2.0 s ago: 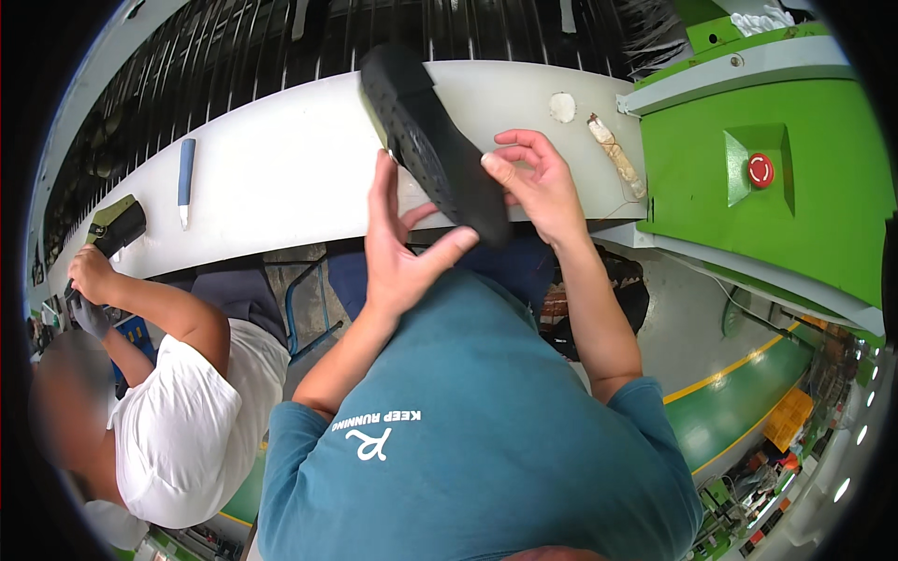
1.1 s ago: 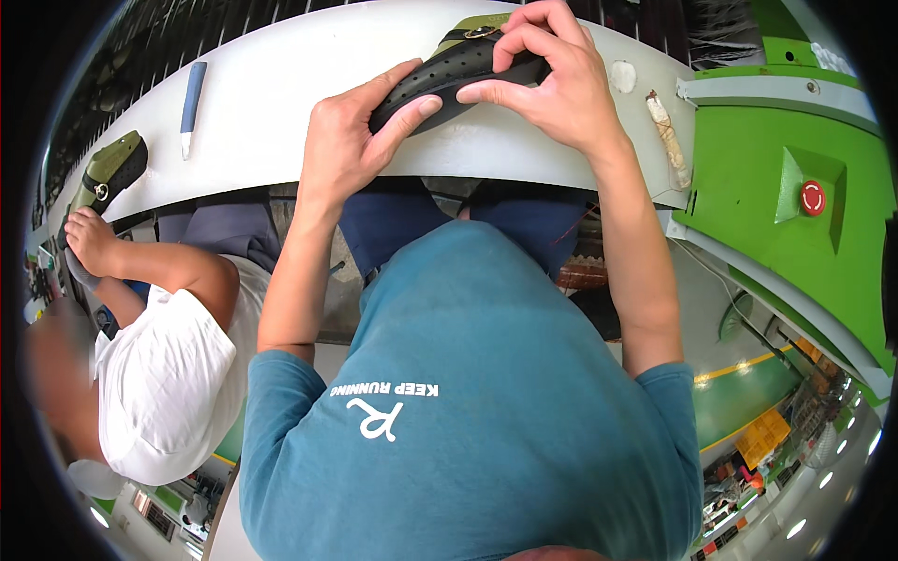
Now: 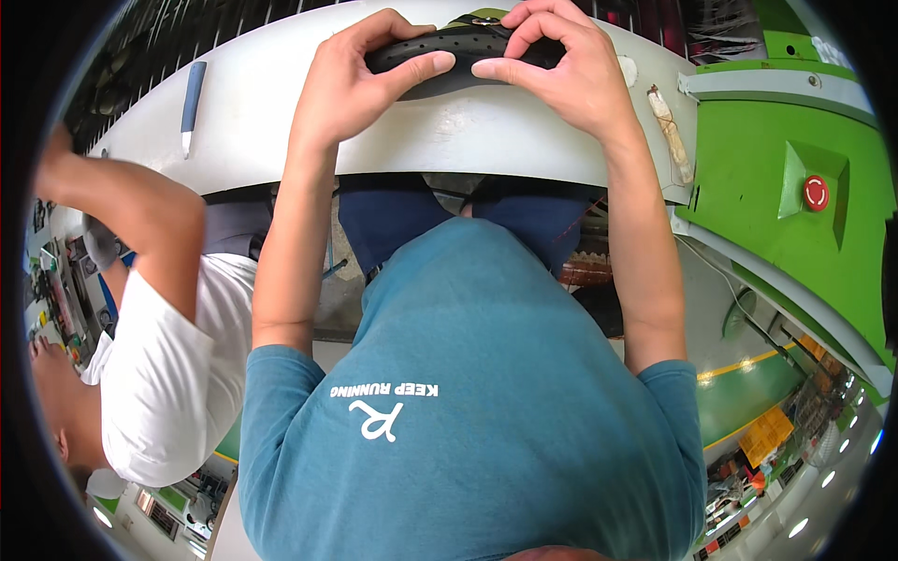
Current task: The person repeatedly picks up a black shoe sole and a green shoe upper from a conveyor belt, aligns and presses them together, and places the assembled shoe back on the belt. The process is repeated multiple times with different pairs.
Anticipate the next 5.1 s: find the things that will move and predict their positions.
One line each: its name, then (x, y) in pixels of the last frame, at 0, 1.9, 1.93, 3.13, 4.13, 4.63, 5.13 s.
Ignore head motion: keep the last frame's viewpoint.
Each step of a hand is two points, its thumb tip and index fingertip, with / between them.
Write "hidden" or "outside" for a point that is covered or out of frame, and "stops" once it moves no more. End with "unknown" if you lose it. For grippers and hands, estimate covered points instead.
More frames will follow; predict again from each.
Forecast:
green and black shoe with sole attached: (456, 56) (479, 42) (479, 42) (450, 35) (466, 52) (482, 83) (456, 107)
left hand: (446, 61)/(426, 43) (446, 40)/(434, 14) (445, 39)/(433, 14) outside/(402, 16) (427, 8)/(407, 30) (444, 144)/(422, 53) (430, 166)/(407, 66)
right hand: (489, 68)/(525, 55) (517, 40)/(541, 17) (515, 37)/(538, 15) (481, 4)/(524, 5) (504, 51)/(532, 54) (512, 130)/(534, 46) (495, 165)/(462, 110)

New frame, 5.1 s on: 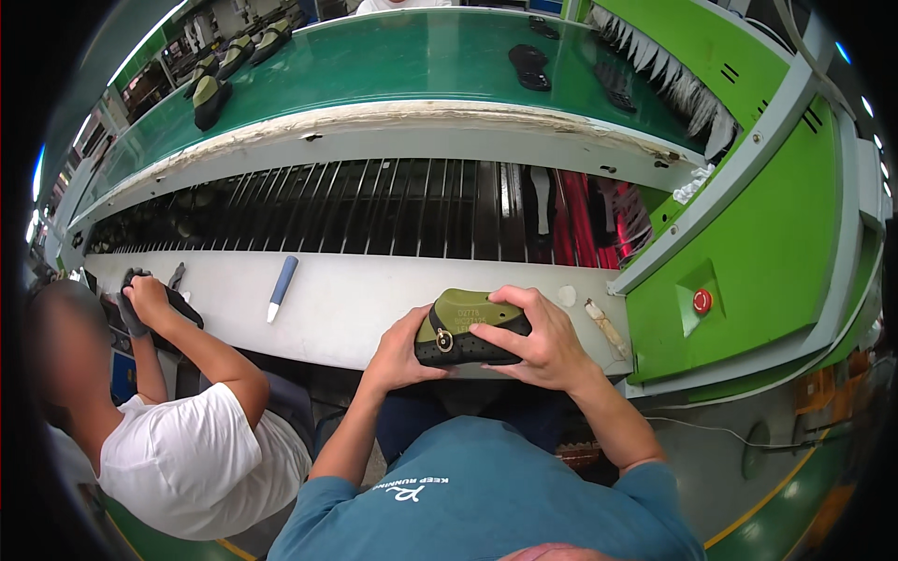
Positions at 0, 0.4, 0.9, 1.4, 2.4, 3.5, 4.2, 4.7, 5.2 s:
green and black shoe with sole attached: (470, 331) (455, 335) (450, 342) (452, 345) (287, 71) stops
green and black shoe upper on a last: (602, 210) (602, 210) (602, 210) (602, 210) (602, 210) (574, 196) (430, 281) (430, 281) (444, 313)
black ribbed shoe sole: (615, 81) (615, 81) (615, 81) (615, 81) (601, 97) hidden (612, 90) (455, 286) (510, 337)
left hand: (452, 372)/(440, 308) (445, 379)/(438, 311) (461, 381)/(453, 313) (450, 385)/(432, 313) (413, 146)/(415, 144) (575, 210)/(573, 204) (469, 335)/(476, 316) (354, 226)/(471, 222) (459, 246)/(453, 228)
right hand: (491, 362)/(474, 328) (471, 375)/(456, 346) (425, 398)/(404, 326) (464, 392)/(425, 289) (585, 93)/(597, 95) (620, 80)/(625, 69) (622, 115)/(634, 95) (488, 377)/(502, 331) (515, 356)/(522, 349)

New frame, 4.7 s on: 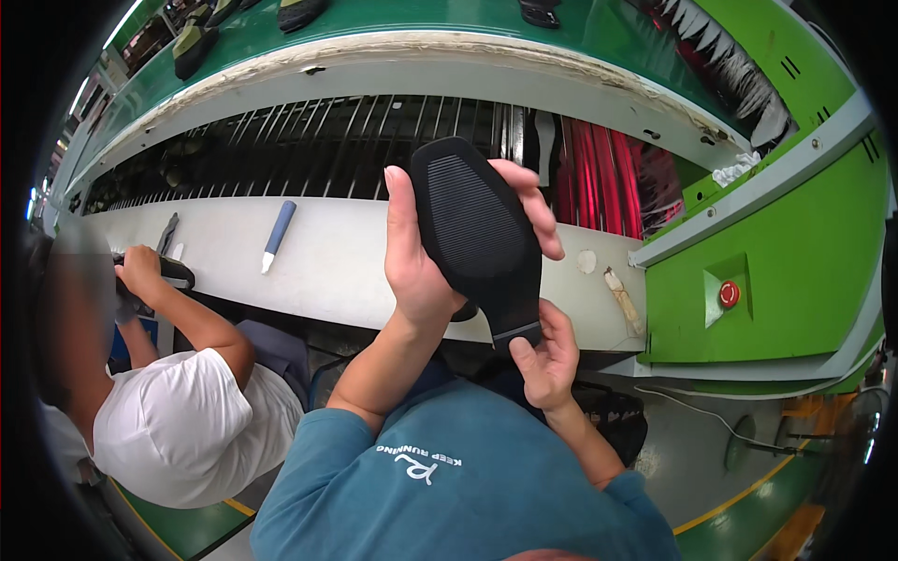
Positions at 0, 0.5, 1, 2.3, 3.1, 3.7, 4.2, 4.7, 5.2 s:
green and black shoe upper on a last: (463, 309) (466, 270) (473, 240) (491, 283) (519, 284) (549, 287) (562, 286) (555, 275) (550, 283)
black ribbed shoe sole: (484, 241) (536, 299) (552, 314) (551, 273) (529, 229) stops
awl with tape-wrapped handle: (623, 300) (623, 300) (623, 300) (623, 300) (712, 267) (661, 301) (658, 314) (677, 272) (676, 277)
left hand: (379, 166)/(523, 173) (493, 197)/(486, 176) (490, 210)/(474, 171) (496, 262)/(514, 230) (532, 277)/(545, 240) (557, 291)/(568, 250) (561, 285)/(572, 244) (563, 268)/(573, 235) (566, 275)/(571, 240)
right hand: (513, 343)/(530, 294) (542, 323)/(549, 315) (560, 318)/(563, 309) (576, 260)/(581, 251) (708, 287)/(705, 256) (779, 363)/(695, 324) (742, 409)/(656, 317) (787, 307)/(698, 282) (783, 302)/(688, 270)

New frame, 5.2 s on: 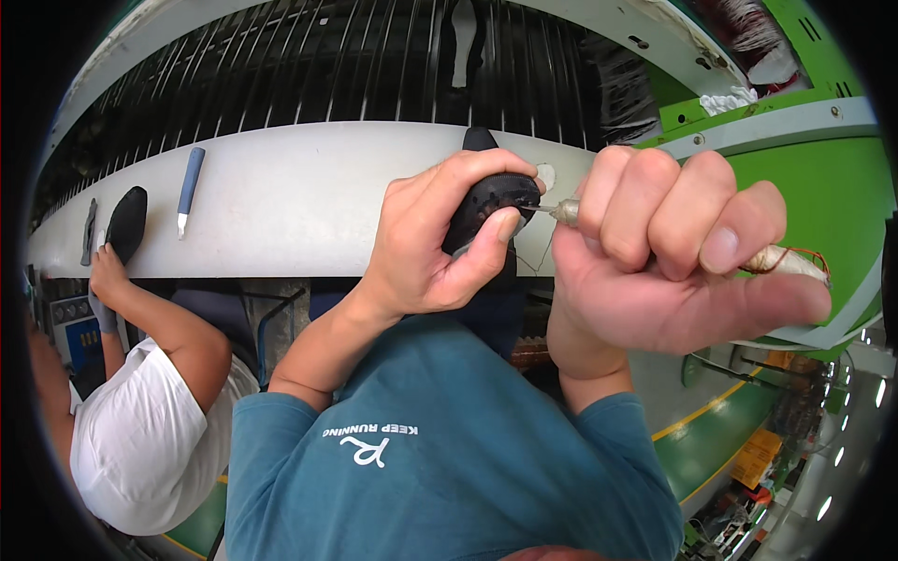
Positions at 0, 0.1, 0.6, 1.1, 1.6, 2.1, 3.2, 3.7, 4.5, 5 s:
green and black shoe upper on a last: (492, 212) (488, 211) (485, 195) (438, 222) (450, 210) (441, 197) (445, 139) (443, 139) (442, 152) (449, 152)
black ribbed shoe sole: (480, 140) (480, 140) (480, 140) (480, 140) (505, 214) (738, 315) (511, 253) (507, 250) (501, 255) (500, 247)
awl with tape-wrapped handle: (673, 238) (670, 240) (660, 251) (591, 206) (599, 215) stops
left hand: (514, 214)/(522, 166) (516, 216)/(521, 167) (517, 201)/(521, 141) (461, 204)/(472, 171) (472, 196)/(466, 135) (454, 160)/(448, 117) (450, 169)/(470, 116) (447, 173)/(468, 119) (455, 183)/(471, 130) (448, 179)/(475, 134)
right hand: (814, 329)/(718, 268) (813, 336)/(716, 263) (785, 349)/(699, 268) (579, 192)/(598, 181) (471, 193)/(511, 147) (578, 172)/(563, 191) (489, 202)/(479, 225) (485, 205)/(479, 228) (475, 215)/(480, 237) (474, 215)/(480, 237)

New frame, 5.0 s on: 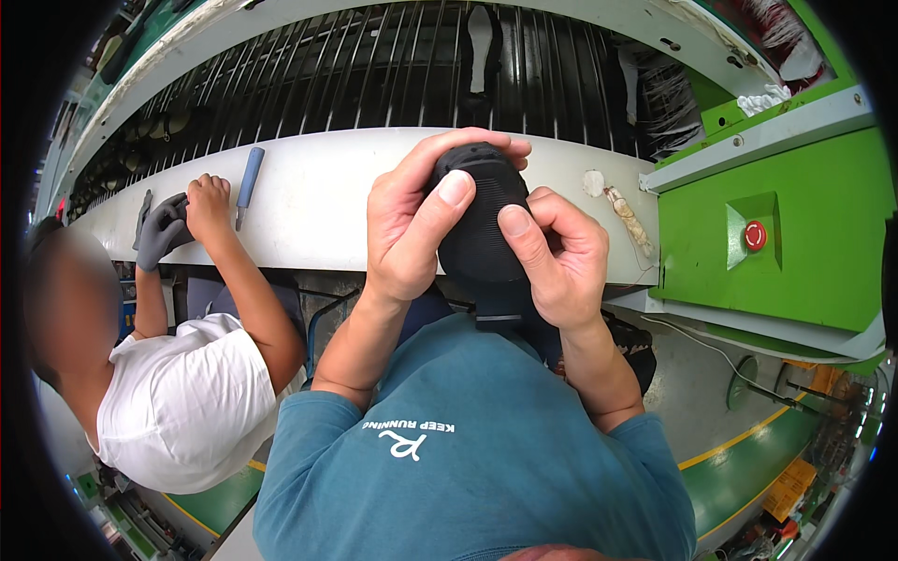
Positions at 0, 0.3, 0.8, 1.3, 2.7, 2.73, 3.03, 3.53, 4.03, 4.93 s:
green and black shoe upper on a last: (470, 154) (464, 166) (460, 170) (460, 172) (440, 208) (440, 208) (439, 208) (441, 205) (440, 207) (468, 178)
black ribbed shoe sole: (487, 236) (489, 247) (487, 251) (486, 247) (491, 250) (491, 250) (493, 250) (495, 249) (496, 249) (504, 248)
left hand: (466, 179)/(498, 137) (491, 188)/(496, 149) (488, 191)/(494, 155) (489, 190)/(485, 137) (484, 194)/(500, 161) (484, 194)/(501, 162) (485, 193)/(501, 166) (486, 195)/(497, 161) (486, 195)/(502, 164) (503, 199)/(508, 155)

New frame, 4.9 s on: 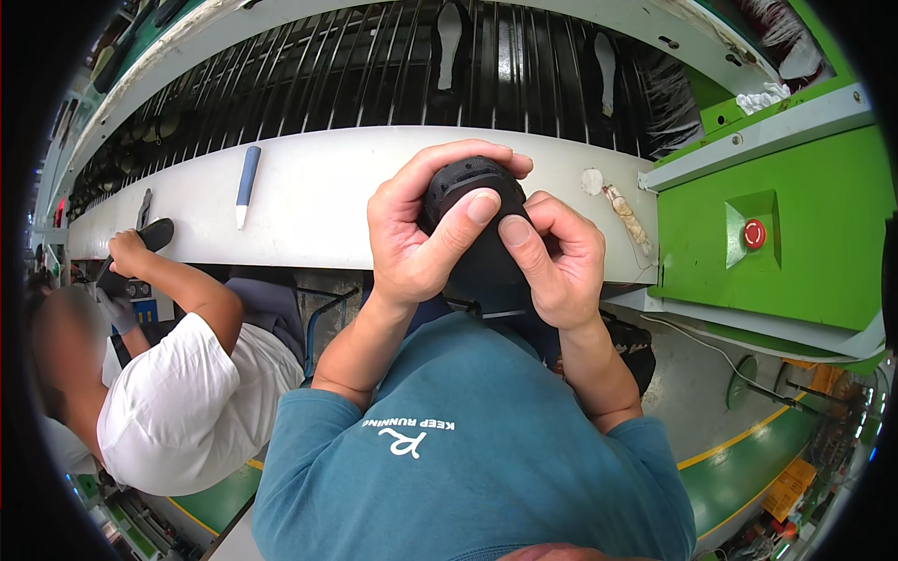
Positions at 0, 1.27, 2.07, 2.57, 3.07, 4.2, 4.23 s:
green and black shoe upper on a last: (456, 175) (457, 174) (467, 129) (467, 129) (468, 129) (504, 191) (505, 197)
black ribbed shoe sole: (487, 248) (488, 248) (497, 219) (492, 219) (497, 224) (473, 228) (470, 235)
left hand: (492, 197)/(498, 152) (497, 201)/(499, 154) (411, 112)/(514, 129) unknown
right hand: (498, 226)/(508, 241) (499, 229)/(508, 241) (521, 184)/(518, 210) (513, 184)/(513, 209) (514, 187)/(513, 203) (462, 266)/(505, 277) (463, 260)/(506, 269)

